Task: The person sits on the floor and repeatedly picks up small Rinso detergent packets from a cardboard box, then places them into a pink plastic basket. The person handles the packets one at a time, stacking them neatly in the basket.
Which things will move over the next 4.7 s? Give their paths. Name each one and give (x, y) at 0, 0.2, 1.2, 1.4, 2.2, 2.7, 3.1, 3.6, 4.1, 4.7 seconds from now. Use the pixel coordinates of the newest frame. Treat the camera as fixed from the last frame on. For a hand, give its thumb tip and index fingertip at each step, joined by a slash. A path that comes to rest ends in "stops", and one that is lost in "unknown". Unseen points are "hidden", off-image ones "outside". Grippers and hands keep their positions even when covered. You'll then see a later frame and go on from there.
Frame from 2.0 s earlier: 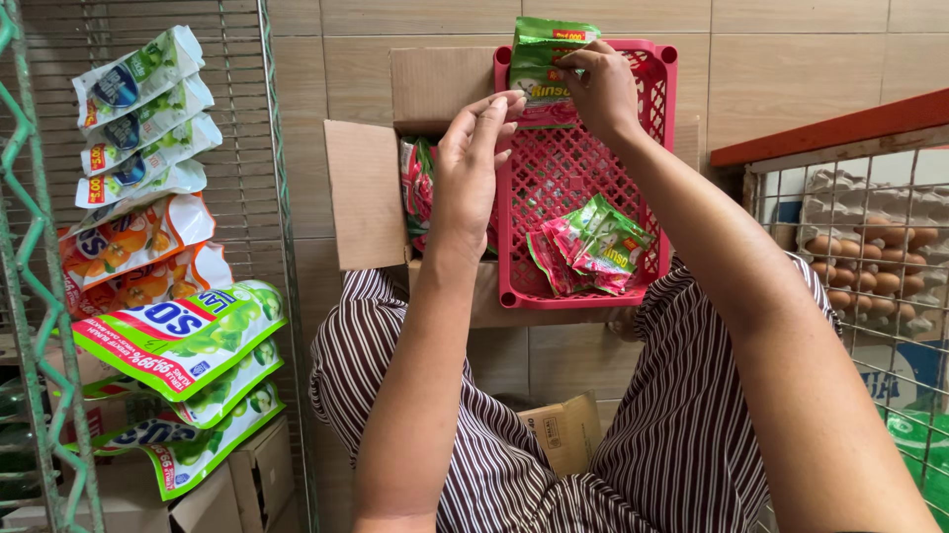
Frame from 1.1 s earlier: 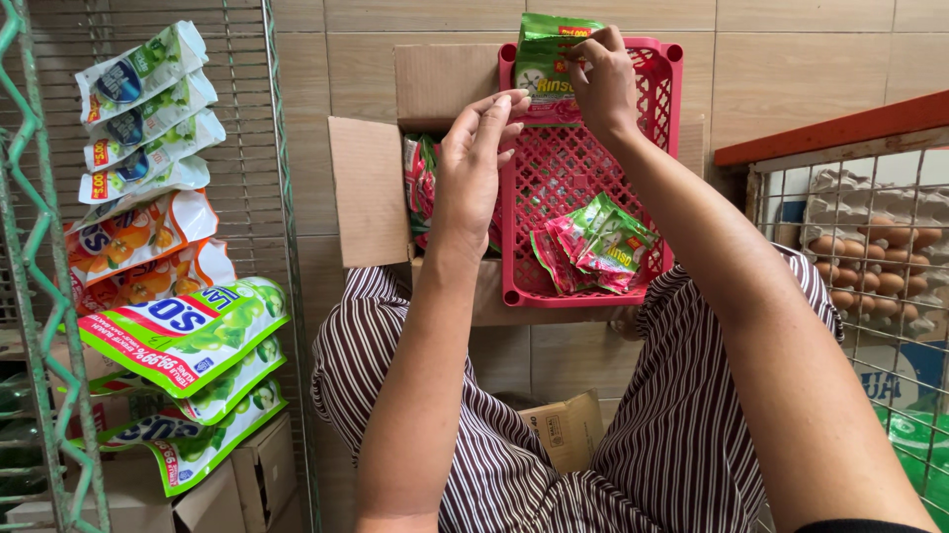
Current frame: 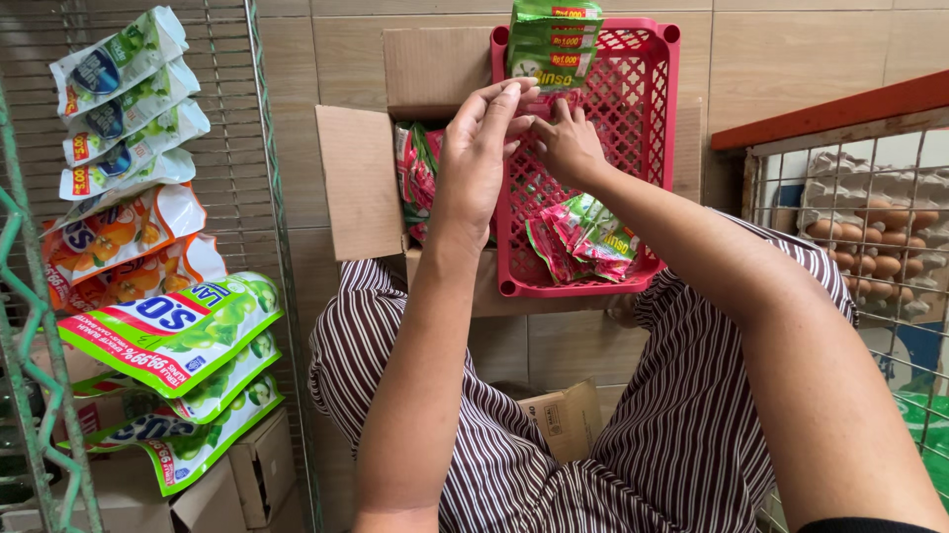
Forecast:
green and pink Rinso packet: (549, 83) (548, 82) (544, 85) (540, 80) (545, 74) (550, 70) (551, 71) (552, 70) (565, 104) (565, 104)
left hand: (508, 92)/(528, 82) (508, 92)/(529, 84) (505, 89)/(524, 82) (507, 88)/(525, 78) (532, 141)/(540, 115) (527, 113)/(533, 104) (509, 108)/(535, 100) (502, 108)/(532, 101) (515, 100)/(540, 95) (593, 216)/(621, 203)
right hand: (535, 146)/(527, 123) (533, 145)/(524, 118) (548, 119)/(579, 48) (552, 119)/(580, 40) (564, 69)/(571, 52) (572, 64)/(571, 55) (573, 60)/(571, 51) (587, 61)/(585, 15) (637, 118)/(658, 60) (641, 248)/(632, 212)

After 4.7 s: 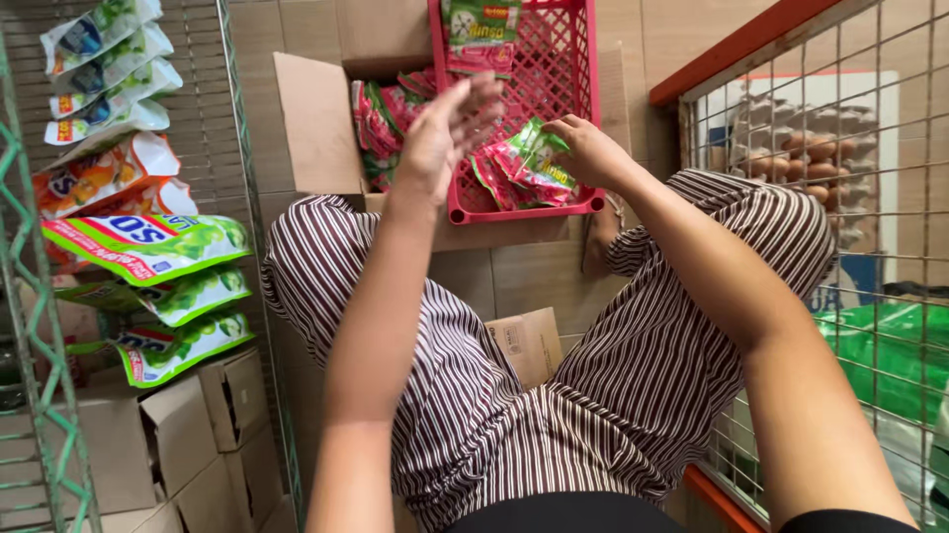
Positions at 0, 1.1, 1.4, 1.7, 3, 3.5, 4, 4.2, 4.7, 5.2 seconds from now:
green and pink Rinso packet: (531, 160) (527, 115) (498, 80) (508, 86) (536, 61) (524, 60) (478, 34) (475, 32) (478, 25) (477, 13)
left hand: (464, 79)/(492, 73) (500, 133)/(502, 126) (483, 110)/(480, 100) (479, 109)/(481, 100) (453, 69)/(460, 56) (390, 6)/(411, 8) outside outside outside outside
right hand: (555, 162)/(543, 129) (557, 77)/(548, 63) (539, 110)/(522, 100) (533, 127)/(525, 106) (563, 93)/(556, 73) (541, 80)/(541, 68) (489, 46)/(497, 38) (481, 50)/(509, 24) (489, 36)/(503, 30) (458, 45)/outside

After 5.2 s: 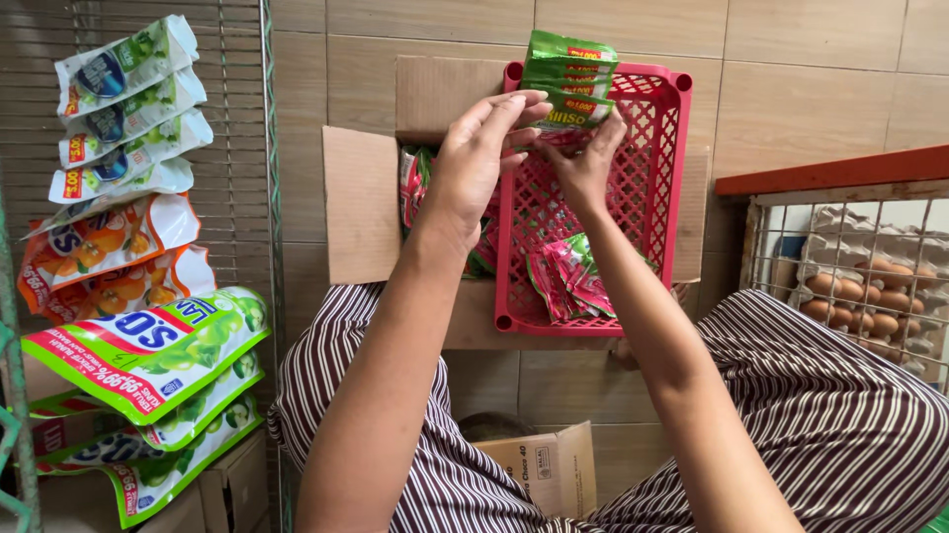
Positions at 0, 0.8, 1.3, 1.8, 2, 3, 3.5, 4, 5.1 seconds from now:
green and pink Rinso packet: (584, 266) (584, 266) (584, 266) (584, 266) (584, 266) (584, 266) (595, 251) (652, 271) (701, 221)
left hand: (510, 99)/(540, 96) (506, 98)/(537, 95) (499, 95)/(529, 92) (500, 96)/(530, 90) (499, 99)/(531, 95) (488, 94)/(516, 92) (518, 148)/(545, 145) (601, 225)/(605, 201) (627, 240)/(617, 219)
right hand: (540, 139)/(610, 98) (533, 142)/(612, 100) (525, 139)/(620, 105) (525, 144)/(608, 99) (529, 134)/(612, 100) (531, 152)/(627, 112) (617, 265)/(621, 229) (687, 275)/(687, 276) (698, 235)/(700, 222)

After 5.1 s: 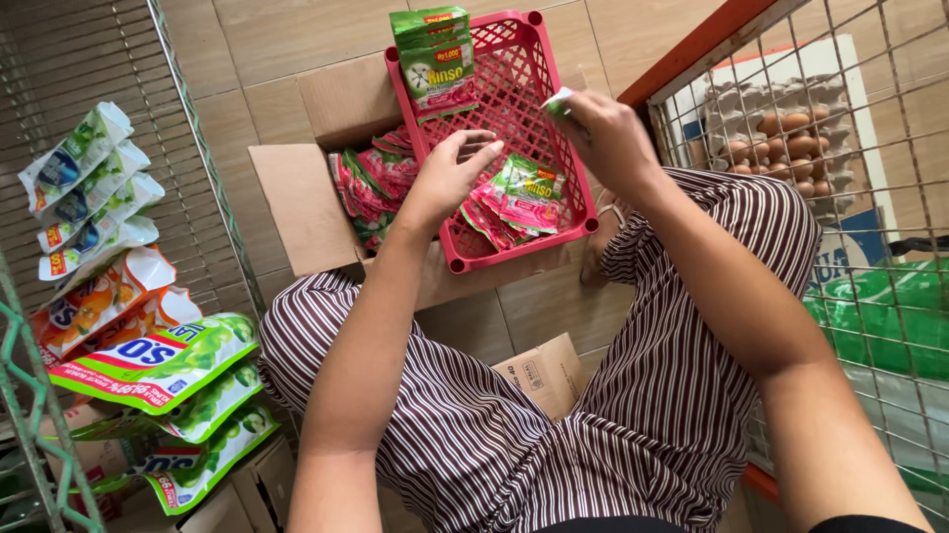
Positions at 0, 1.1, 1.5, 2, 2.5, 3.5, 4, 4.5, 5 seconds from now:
green and pink Rinso packet: (560, 110) (525, 166) (535, 190) (545, 177) (531, 137) (548, 134) (538, 144) (536, 145) (527, 135)
left hand: (499, 144)/(494, 136) (493, 155)/(506, 135) (485, 176)/(499, 165) (490, 163)/(496, 159) (487, 145)/(500, 138) (497, 157)/(509, 136) (496, 155)/(504, 139) stops
right hand: (549, 116)/(548, 105) (544, 174)/(539, 163) (548, 187)/(541, 173) (550, 169)/(546, 154) (548, 147)/(543, 128) (542, 159)/(564, 52) (553, 133)/(542, 93) (554, 134)/(530, 119) (539, 144)/(564, 48)

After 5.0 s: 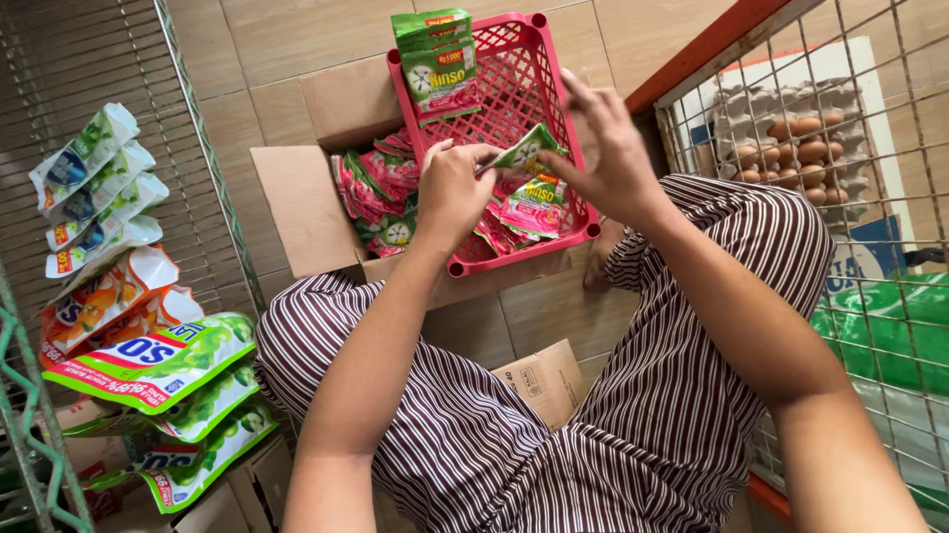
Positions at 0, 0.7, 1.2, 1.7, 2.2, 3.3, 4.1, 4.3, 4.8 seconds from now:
green and pink Rinso packet: (525, 152) (538, 167) (549, 162) (542, 164) (544, 162) (538, 156) (531, 150) (535, 154) (522, 147)
left hand: (497, 166)/(506, 158) (505, 183)/(517, 159) (512, 166)/(524, 146) (507, 163)/(522, 140) (502, 160)/(517, 141) (520, 163)/(533, 150) (499, 147)/(512, 141) (520, 144)/(527, 139) (495, 131)/(510, 122)
right hand: (541, 157)/(567, 64) (552, 149)/(551, 141) (558, 147)/(549, 127) (542, 158)/(545, 134) (548, 145)/(547, 119) (562, 153)/(556, 137) (565, 148)/(551, 130) (546, 163)/(544, 146) (549, 132)/(539, 122)

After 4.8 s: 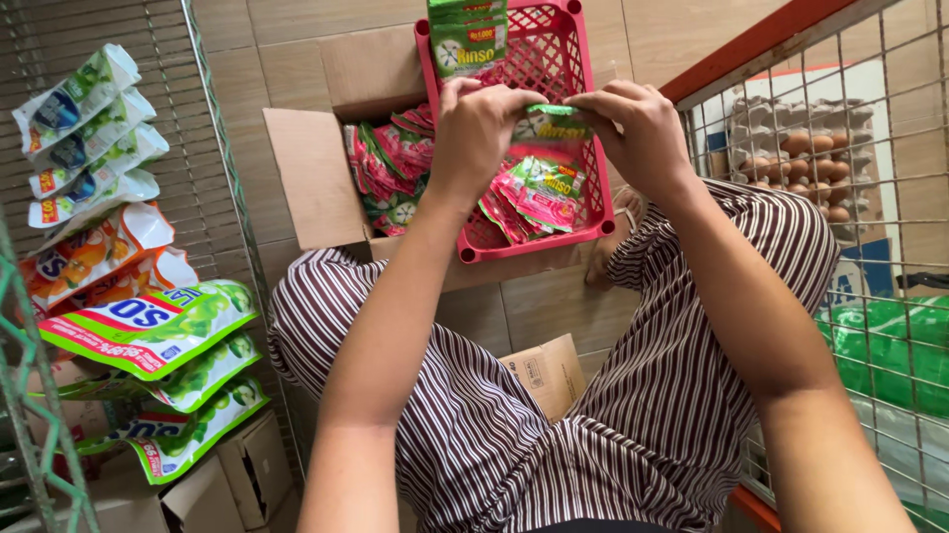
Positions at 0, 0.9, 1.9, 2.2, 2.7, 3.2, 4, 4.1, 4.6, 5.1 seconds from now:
green and pink Rinso packet: (552, 126) (445, 46) (451, 55) (454, 52) (454, 48) (457, 53) (458, 51) stops
left hand: (527, 107)/(543, 98) (317, 6)/(383, 13) (317, 3)/(385, 12) (315, 1)/(385, 14) outside/(384, 8) outside/(387, 12) (325, 1)/(390, 14) (329, 2)/(393, 15) (341, 1)/(402, 18) (393, 24)/(443, 41)
right hand: (581, 114)/(571, 102) (484, 53)/(477, 41) (453, 105)/(509, 57) (449, 93)/(510, 55) (450, 87)/(509, 52) (447, 87)/(518, 60) (454, 88)/(514, 56) (455, 92)/(514, 59) (482, 104)/(521, 64) (553, 176)/(541, 133)

